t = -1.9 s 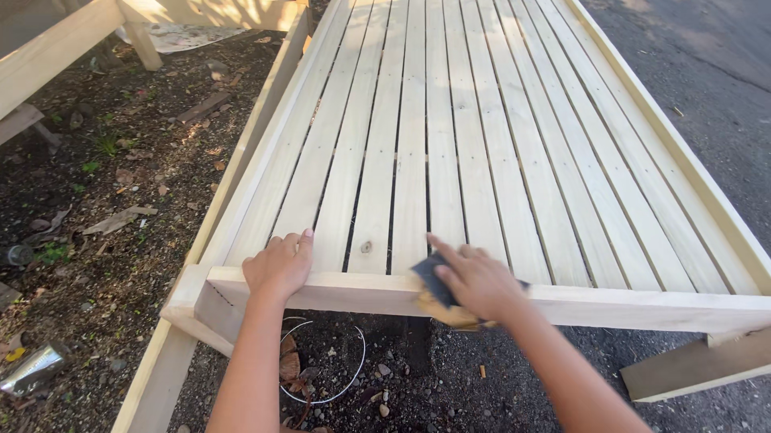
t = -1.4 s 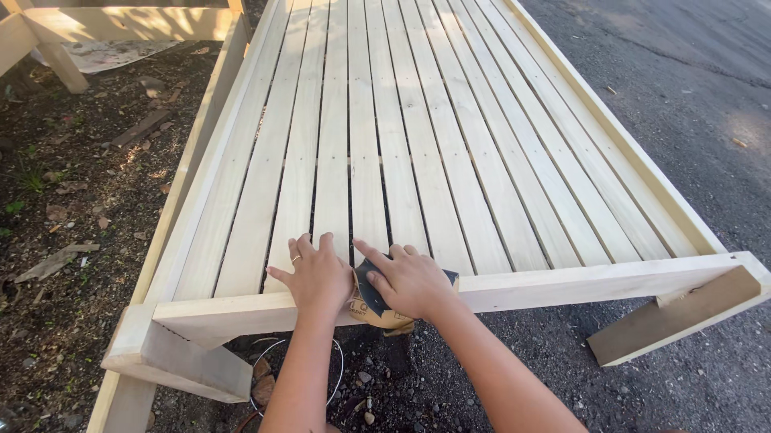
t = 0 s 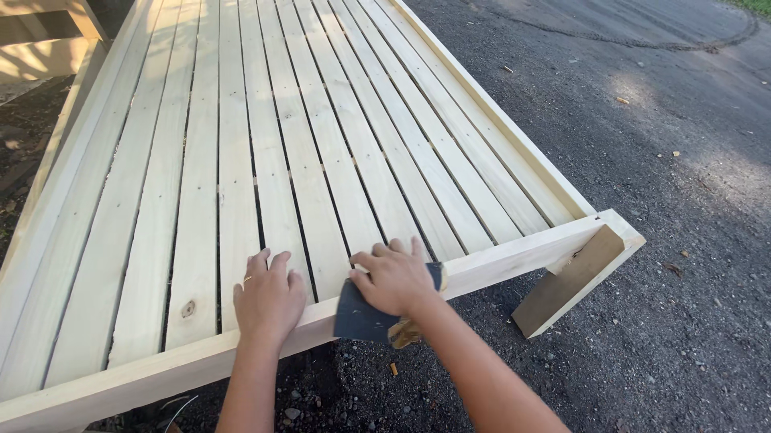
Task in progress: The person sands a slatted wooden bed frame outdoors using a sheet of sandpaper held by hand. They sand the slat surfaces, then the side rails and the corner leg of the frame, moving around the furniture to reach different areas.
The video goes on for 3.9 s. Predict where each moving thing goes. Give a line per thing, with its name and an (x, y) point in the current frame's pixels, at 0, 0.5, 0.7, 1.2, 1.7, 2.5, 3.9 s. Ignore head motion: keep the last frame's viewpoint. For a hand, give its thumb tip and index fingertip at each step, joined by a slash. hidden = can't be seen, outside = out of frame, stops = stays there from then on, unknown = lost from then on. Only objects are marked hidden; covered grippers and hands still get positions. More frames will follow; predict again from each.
dark sandpaper sheet with tan backing: (376, 308) (420, 297) (463, 271) (487, 272) (487, 219) (460, 252) (449, 235)
left hand: (296, 270)/(288, 251) (378, 243)/(363, 218) (382, 242)/(364, 219) (382, 245)/(368, 223) (382, 248)/(373, 229) (390, 245)/(375, 230) (388, 247)/(373, 242)
right hand: (354, 270)/(358, 260) (393, 247)/(385, 220) (439, 231)/(431, 200) (438, 268)/(462, 247) (519, 245)/(501, 218) (448, 267)/(446, 245) (463, 256)/(445, 218)

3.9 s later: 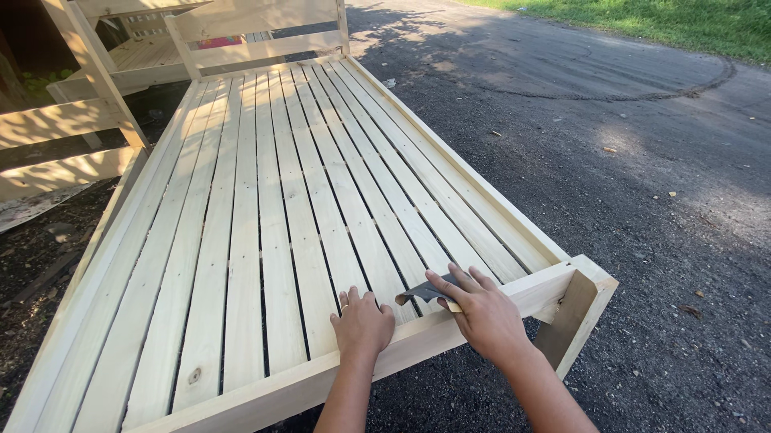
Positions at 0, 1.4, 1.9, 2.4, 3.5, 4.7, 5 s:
dark sandpaper sheet with tan backing: (436, 291) (416, 327) (435, 324) (439, 315) (442, 318) (432, 311) (443, 316)
left hand: (382, 307)/(370, 303) (340, 321)/(337, 303) (338, 326)/(336, 307) (339, 323)/(336, 309) (341, 324)/(336, 313) (349, 324)/(332, 319) (350, 325)/(333, 320)
right hand: (451, 310)/(431, 275) (430, 328)/(419, 303) (443, 331)/(434, 302) (446, 323)/(440, 300) (447, 332)/(436, 301) stops

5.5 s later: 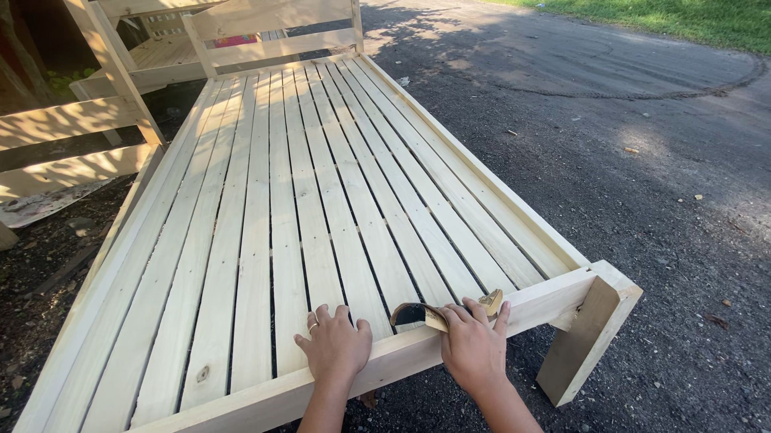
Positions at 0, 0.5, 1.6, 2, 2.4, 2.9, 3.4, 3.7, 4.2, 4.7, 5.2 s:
dark sandpaper sheet with tan backing: (446, 315) (437, 331) (421, 339) (421, 336) (534, 287) (508, 295) (505, 297) (539, 277) (560, 270) (533, 297) (582, 329)
left hand: (357, 326)/(341, 318) (353, 325)/(343, 314) (352, 323)/(347, 315) (353, 321)/(348, 316) (350, 323)/(345, 315) (341, 328)/(336, 316) (336, 330)/(329, 314) (344, 325)/(339, 301) (426, 308)/(413, 309) stops
right hand: (450, 334)/(444, 312) (457, 351)/(440, 307) (442, 359)/(419, 316) (436, 350)/(425, 307) (529, 299)/(527, 264) (511, 305)/(509, 274) (506, 315)/(502, 280) (539, 285)/(529, 259) (554, 279)/(550, 250) (541, 318)/(541, 263) (568, 335)/(571, 333)

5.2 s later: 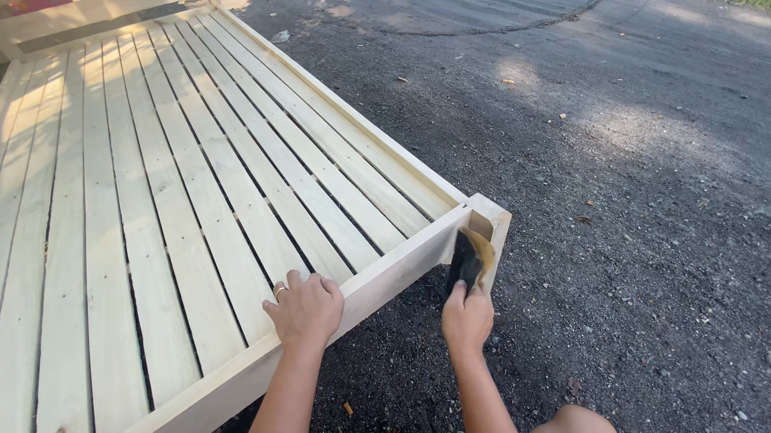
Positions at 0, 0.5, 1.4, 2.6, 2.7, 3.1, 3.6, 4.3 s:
dark sandpaper sheet with tan backing: (471, 261) (435, 253) (427, 272) (453, 287) (458, 295) (443, 268) (436, 282) (428, 286)
left hand: (327, 281)/(320, 288) (356, 266)/(347, 272) stops
right hand: (459, 271)/(464, 267) (432, 217)/(467, 211) (445, 241)/(434, 244) (484, 264)/(465, 258) (479, 263)/(464, 265) (439, 250)/(430, 247) (457, 251)/(440, 244) (460, 235)/(426, 249)

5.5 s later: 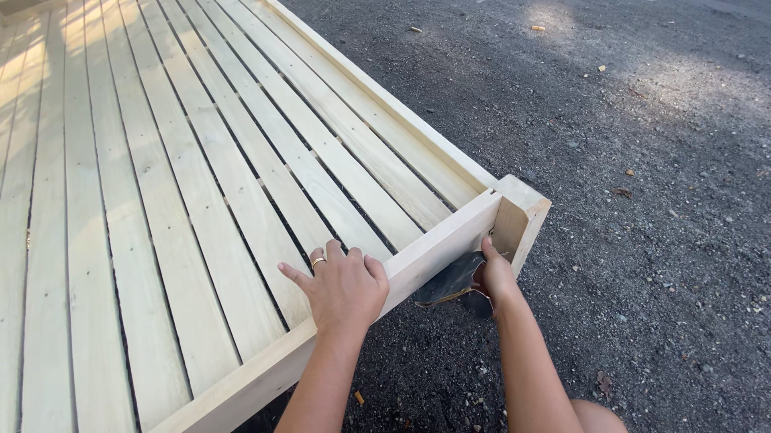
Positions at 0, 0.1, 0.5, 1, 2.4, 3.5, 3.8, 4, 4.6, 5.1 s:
dark sandpaper sheet with tan backing: (455, 283) (452, 279) (450, 283) (496, 276) (464, 250) (228, 398) outside (334, 355) outside (238, 417)
left hand: (364, 260)/(355, 271) (364, 259)/(356, 271) (362, 258)/(354, 271) (362, 259)/(354, 271) (361, 257)/(354, 267) outside outside outside outside outside
right hand: (476, 218)/(449, 249) (482, 220)/(457, 244) (478, 223)/(454, 247) (471, 274)/(488, 261) (471, 221)/(483, 215) (175, 413)/(213, 358) outside (320, 371)/(276, 372) outside (250, 417)/(219, 410)

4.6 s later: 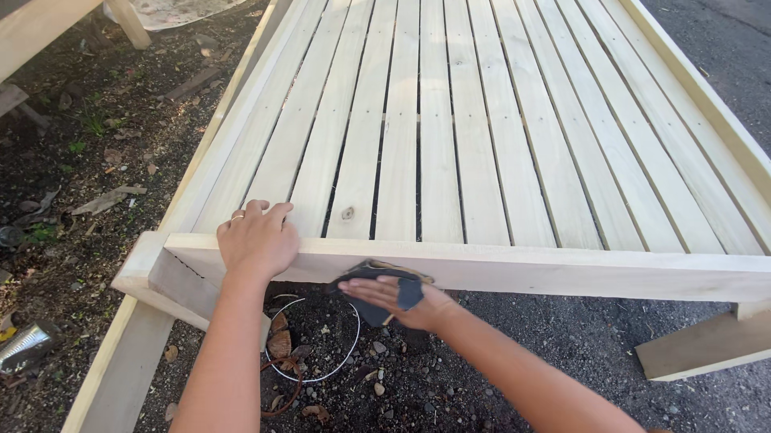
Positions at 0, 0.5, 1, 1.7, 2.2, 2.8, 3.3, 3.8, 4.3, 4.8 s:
dark sandpaper sheet with tan backing: (381, 289) (412, 290) (419, 292) (345, 285) (522, 298) (523, 299) (545, 297) (350, 250) (403, 281) (358, 277)
left hand: (282, 228)/(287, 207) (283, 226)/(294, 215) (286, 229)/(295, 216) (286, 225)/(293, 212) (286, 232)/(295, 218) (287, 231)/(291, 212) (289, 228)/(295, 210) (293, 216)/(300, 196) (199, 230)/(205, 215) (211, 229)/(219, 228)
right hand: (383, 291)/(331, 290) (421, 297)/(401, 275) (425, 302)/(409, 287) (351, 306)/(343, 280) (531, 296)/(498, 304) (497, 302)/(482, 297) (530, 298)/(497, 279) (351, 279)/(309, 255) (396, 296)/(351, 284) (348, 286)/(297, 278)

